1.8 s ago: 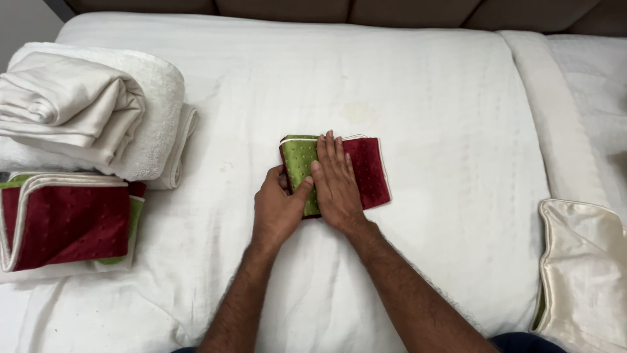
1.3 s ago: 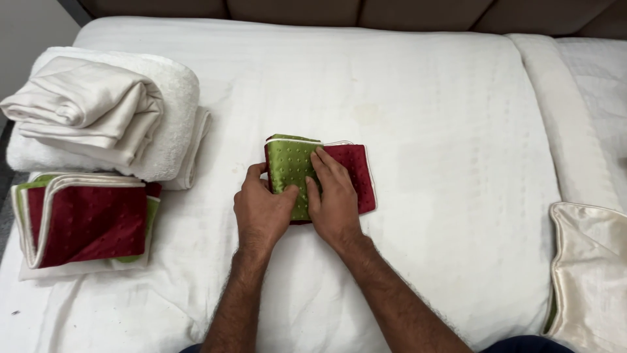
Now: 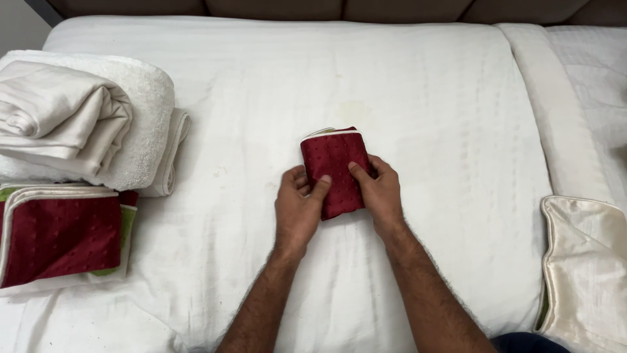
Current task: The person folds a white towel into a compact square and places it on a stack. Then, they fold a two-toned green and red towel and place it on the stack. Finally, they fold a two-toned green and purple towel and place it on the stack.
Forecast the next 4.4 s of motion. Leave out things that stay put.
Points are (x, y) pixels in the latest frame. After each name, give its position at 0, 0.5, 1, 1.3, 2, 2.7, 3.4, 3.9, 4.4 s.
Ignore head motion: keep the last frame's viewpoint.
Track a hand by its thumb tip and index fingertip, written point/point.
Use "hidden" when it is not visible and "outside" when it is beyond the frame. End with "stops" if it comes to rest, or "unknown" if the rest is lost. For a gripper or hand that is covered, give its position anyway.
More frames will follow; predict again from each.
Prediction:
red and green cloth: (336, 173) (329, 168) (265, 185) (74, 210) (74, 212) (38, 200) (8, 231) (36, 223) (36, 223)
left hand: (323, 177)/(297, 165) (330, 189)/(297, 163) (234, 170)/(222, 162) outside (4, 205)/outside (66, 196)/(16, 165) (25, 214)/outside (303, 193)/(295, 174) (504, 210)/(494, 190)
right hand: (352, 163)/(352, 157) (345, 169)/(345, 156) (277, 197)/(276, 161) (101, 233)/(113, 188) (65, 209)/(99, 194) (82, 237)/(36, 210) (76, 251)/(64, 225) (314, 190)/(319, 186) (512, 204)/(504, 199)

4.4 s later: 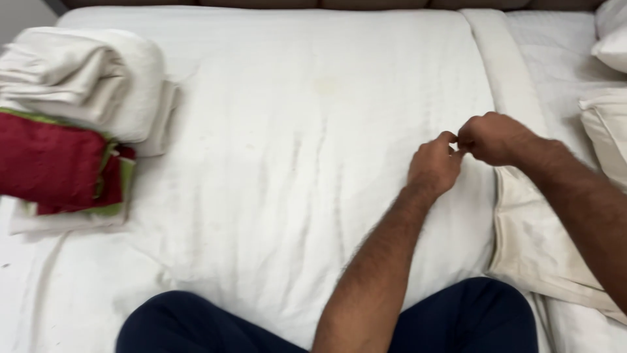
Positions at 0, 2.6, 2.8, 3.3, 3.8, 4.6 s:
green and purple cloth with cream back: (554, 240) (335, 96) (335, 109) (327, 114) (327, 100) (347, 133)
left hand: (458, 152)/(452, 138) (233, 106)/(232, 115) (229, 135)/(225, 143) (219, 141)/(211, 141) (255, 177)/(249, 180) (262, 202)/(255, 201)
right hand: (469, 150)/(464, 148) (389, 0)/outside (413, 94)/(435, 93) (418, 85)/(429, 91) (420, 41)/(420, 56) (462, 180)/(456, 168)

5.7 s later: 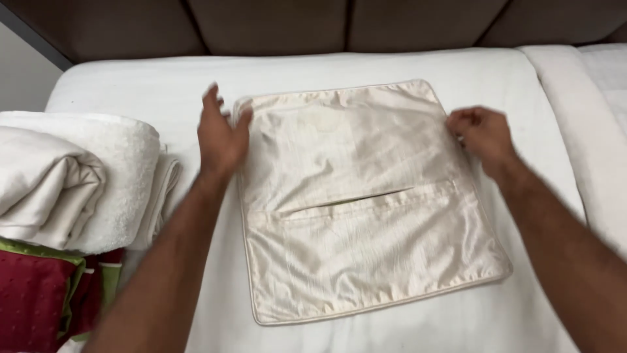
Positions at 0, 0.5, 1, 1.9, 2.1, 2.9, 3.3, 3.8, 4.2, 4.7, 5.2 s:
green and purple cloth with cream back: (361, 196) (352, 196) (352, 224) (353, 202) (351, 196) (350, 186) stops
left hand: (244, 115)/(218, 95) (254, 271)/(241, 264) (236, 299)/(237, 290) (238, 269)/(238, 276) (235, 254)/(238, 281) (234, 243)/(230, 254) (235, 237)/(231, 245) (236, 234)/(231, 238) (240, 233)/(226, 225) (270, 242)/(261, 210) (280, 248)/(257, 207)
right hand: (451, 120)/(453, 120) (474, 233)/(471, 226) (498, 266)/(487, 256) (483, 242)/(483, 242) (476, 230)/(476, 240) (477, 210)/(477, 218) (482, 206)/(480, 209) (471, 206)/(475, 207) (471, 200)/(469, 204) (470, 206)/(476, 203) (421, 223)/(430, 188)

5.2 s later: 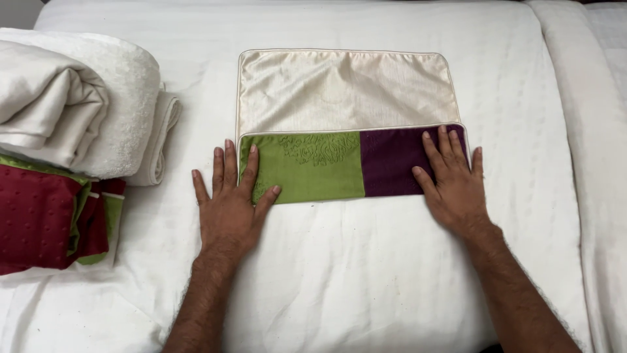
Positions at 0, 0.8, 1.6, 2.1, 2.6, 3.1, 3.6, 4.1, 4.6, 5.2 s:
green and purple cloth with cream back: (351, 126) (350, 128) (350, 132) (355, 127) (348, 128) (352, 166) (353, 177) (350, 180) (351, 180) (357, 159)
left hand: (277, 188)/(254, 148) (238, 183)/(232, 189) (247, 193)/(226, 168) (293, 187)/(261, 146) (238, 183)/(228, 166) (226, 209)/(217, 199) (226, 196)/(229, 193) (219, 206)/(238, 189) (232, 209)/(240, 189) (234, 176)/(233, 187)
right hand: (418, 169)/(428, 136) (474, 168)/(475, 165) (472, 169)/(479, 153) (423, 166)/(431, 134) (468, 168)/(468, 158) (483, 214)/(480, 197) (479, 205)/(470, 184) (474, 215)/(460, 200) (465, 219)/(459, 195) (474, 192)/(475, 206)

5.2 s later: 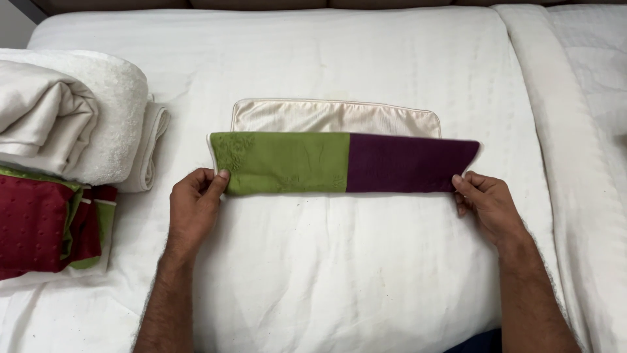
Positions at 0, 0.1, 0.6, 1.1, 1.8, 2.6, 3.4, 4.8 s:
green and purple cloth with cream back: (343, 152) (341, 157) (345, 156) (345, 159) (342, 161) (345, 162) (348, 165) (348, 188)
left hand: (226, 173)/(226, 184) (226, 173)/(221, 179) (223, 174)/(224, 181) (232, 170)/(228, 197) (279, 182)/(262, 153) (275, 189)/(246, 153) (242, 205)/(239, 175) (284, 180)/(269, 149)
right hand: (455, 179)/(456, 192) (454, 182)/(458, 195) (462, 164)/(464, 184) (455, 171)/(452, 179) (441, 158)/(450, 141) (427, 180)/(441, 151) (456, 203)/(450, 173) (423, 169)/(429, 146)

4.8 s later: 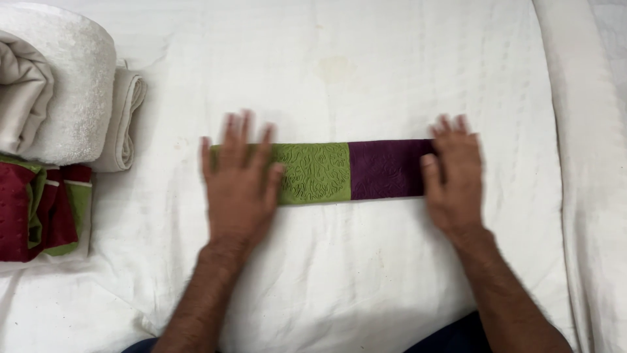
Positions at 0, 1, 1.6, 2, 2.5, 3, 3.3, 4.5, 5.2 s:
green and purple cloth with cream back: (347, 172) (345, 171) (348, 173) (346, 165) (349, 158) (350, 166) (355, 167) (347, 165) (347, 166)
left hand: (276, 162)/(259, 127) (238, 163)/(222, 132) (225, 160)/(213, 157) (215, 156)/(212, 151) (213, 143)/(210, 150) (236, 169)/(218, 154) (232, 150)/(218, 161) (309, 190)/(292, 146) (269, 176)/(247, 139)
right hand: (430, 152)/(438, 126) (444, 157)/(459, 130) (455, 162)/(457, 164) (455, 160)/(461, 155) (496, 146)/(479, 136) (464, 159)/(476, 141) (454, 156)/(464, 147) (394, 178)/(408, 143) (423, 173)/(447, 143)

